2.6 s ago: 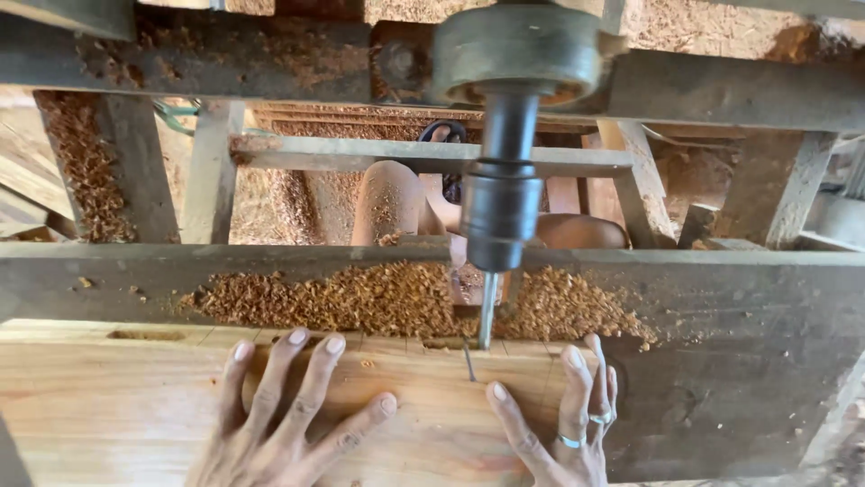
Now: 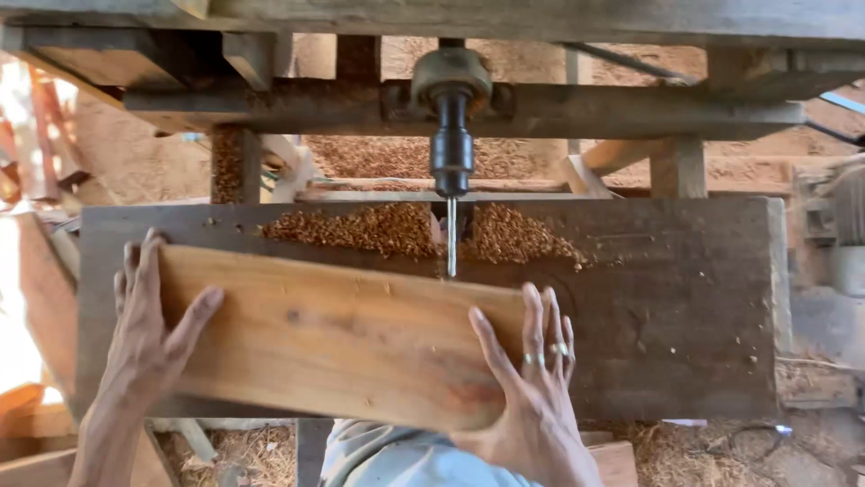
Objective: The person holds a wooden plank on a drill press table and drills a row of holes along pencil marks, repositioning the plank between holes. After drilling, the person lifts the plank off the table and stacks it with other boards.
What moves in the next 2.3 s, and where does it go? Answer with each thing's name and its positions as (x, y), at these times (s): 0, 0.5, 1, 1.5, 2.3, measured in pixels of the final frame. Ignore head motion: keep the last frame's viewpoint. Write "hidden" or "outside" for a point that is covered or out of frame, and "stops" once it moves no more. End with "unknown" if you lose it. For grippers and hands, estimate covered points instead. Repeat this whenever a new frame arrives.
wooden plank with slotted edge: (338, 338) (445, 380) (631, 453) outside outside

